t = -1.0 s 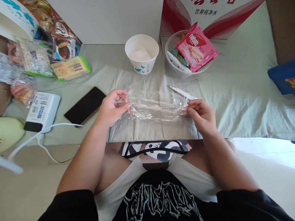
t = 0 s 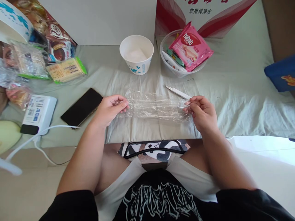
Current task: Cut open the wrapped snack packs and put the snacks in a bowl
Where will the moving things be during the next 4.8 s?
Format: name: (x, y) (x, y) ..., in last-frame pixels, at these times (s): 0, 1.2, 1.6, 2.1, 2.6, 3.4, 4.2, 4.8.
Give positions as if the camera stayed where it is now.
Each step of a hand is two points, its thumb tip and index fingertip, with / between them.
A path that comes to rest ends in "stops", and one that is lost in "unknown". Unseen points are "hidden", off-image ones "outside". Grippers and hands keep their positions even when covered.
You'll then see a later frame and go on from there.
clear plastic wrap sheet: (156, 107) (149, 111) (147, 109) (153, 111) (156, 112) (156, 113) (156, 109) (162, 110)
left hand: (131, 103)/(126, 104) (130, 101)/(127, 102) (132, 102)/(127, 103) (129, 103)/(127, 103) (130, 103)/(127, 103) (130, 105)/(126, 109) (129, 97)/(129, 101) (137, 95)/(135, 93)
right hand: (188, 103)/(190, 101) (173, 116)/(172, 119) (170, 115)/(170, 118) (181, 110)/(186, 105) (189, 99)/(190, 100) (183, 106)/(182, 101) (185, 110)/(185, 102) (191, 114)/(190, 104)

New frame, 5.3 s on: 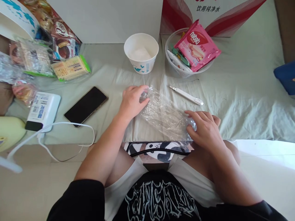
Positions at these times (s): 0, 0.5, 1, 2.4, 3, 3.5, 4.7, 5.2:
clear plastic wrap sheet: (166, 115) (162, 118) (162, 106) (158, 105) (159, 110) (156, 101) (165, 71) hidden
left hand: (146, 99)/(149, 89) (152, 107)/(149, 85) (155, 102)/(155, 102) (145, 98)/(141, 85) (147, 101)/(148, 100) (148, 103)/(144, 90) (140, 95)/(143, 92) (138, 100)/(138, 103)
right hand: (191, 123)/(184, 114) (167, 112)/(167, 112) (169, 95)/(172, 96) (168, 99)/(173, 89) (173, 99)/(173, 102) (164, 105)/(167, 100) (159, 77)/(167, 76) unknown

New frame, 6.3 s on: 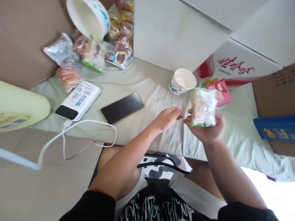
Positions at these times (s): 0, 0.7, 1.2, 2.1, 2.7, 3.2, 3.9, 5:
clear plastic wrap sheet: (204, 108) (189, 114) (180, 116) (184, 112) (178, 105) (185, 119) (182, 118) (178, 133)
yellow and green soda biscuit pack: (204, 107) (189, 114) (179, 115) (183, 112) (177, 105) (184, 119) (186, 122) (187, 124)
white utility knife: hidden (202, 118) (202, 120) (201, 117) (191, 120) (199, 117) (202, 118) (202, 118)
left hand: (183, 112)/(183, 118) (191, 123)/(186, 112) (180, 110)/(174, 104) (189, 118)/(179, 101) (181, 108)/(171, 93) (185, 121)/(179, 105) (169, 107)/(169, 105) (172, 136)/(170, 138)
right hand: (210, 108)/(195, 104) (204, 122)/(204, 118) (207, 124)/(200, 121) (202, 124)/(196, 121) (195, 126)/(189, 121) (203, 121)/(200, 118) (202, 128)/(196, 129) (199, 142)/(192, 140)

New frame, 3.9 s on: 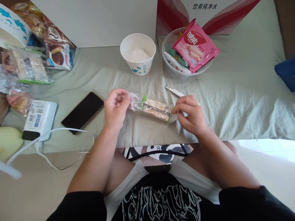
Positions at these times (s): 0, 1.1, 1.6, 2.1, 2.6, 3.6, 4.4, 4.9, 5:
clear plastic wrap sheet: (148, 106) (149, 125) (146, 124) (144, 123) (145, 124) (150, 122) (131, 99) (144, 113) (148, 117)
yellow and green soda biscuit pack: (157, 109) (155, 112) (153, 112) (153, 110) (154, 116) hidden (183, 52) (188, 52) (188, 52)
left hand: (129, 98)/(128, 95) (137, 133)/(139, 134) (129, 103)/(129, 106) (131, 93)/(130, 97) (131, 94)/(131, 97) (129, 94)/(131, 97) (133, 101)/(136, 104) unknown
right hand: (178, 110)/(171, 113) (178, 128)/(173, 127) (160, 119)/(158, 111) (154, 117)/(152, 107) (158, 121)/(152, 112) unknown

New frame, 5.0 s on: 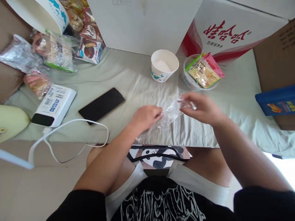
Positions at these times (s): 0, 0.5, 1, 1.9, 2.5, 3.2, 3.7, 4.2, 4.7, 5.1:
clear plastic wrap sheet: (165, 117) (171, 114) (176, 113) (170, 111) (168, 110) (166, 111) (173, 121) (177, 119) (185, 125) (180, 121)
left hand: (161, 115)/(159, 118) (150, 98)/(144, 91) (161, 120)/(162, 123) (151, 106)/(146, 100) (145, 101)/(144, 99) (151, 102)/(149, 90) (158, 105)/(160, 91) (175, 118)/(171, 105) (173, 112)/(169, 108) (169, 110)/(166, 111)
right hand: (180, 110)/(178, 106) (191, 115)/(201, 109) (188, 117)/(203, 101) (198, 110)/(198, 114) (196, 111)/(199, 107) (174, 132)/(173, 121) (180, 120)/(184, 109) (182, 110)/(183, 111) (188, 112)/(185, 111) (192, 113)/(189, 112)

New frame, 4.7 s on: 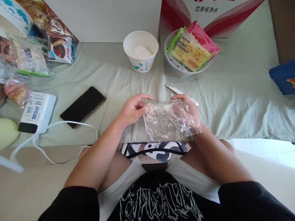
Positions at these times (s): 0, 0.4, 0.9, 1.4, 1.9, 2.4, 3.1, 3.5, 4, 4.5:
clear plastic wrap sheet: (170, 120) (163, 116) (157, 113) (161, 106) (164, 105) (160, 106) (160, 108) (159, 108) (157, 109) (161, 127)
left hand: (153, 107)/(152, 102) (150, 105)/(148, 106) (147, 103)/(145, 92) (152, 107)/(149, 101) (149, 107)/(150, 105) (146, 113)/(148, 114) (146, 106)/(148, 100) (143, 106)/(152, 102) (143, 107)/(149, 98) (152, 118)/(155, 101)
right hand: (172, 105)/(171, 103) (175, 105)/(174, 104) (167, 107)/(173, 91) (167, 107)/(170, 109) (174, 109)/(174, 113) (168, 114)/(168, 113) (172, 108)/(174, 97) (172, 109)/(164, 111) (171, 110)/(164, 111) (163, 131)/(159, 113)

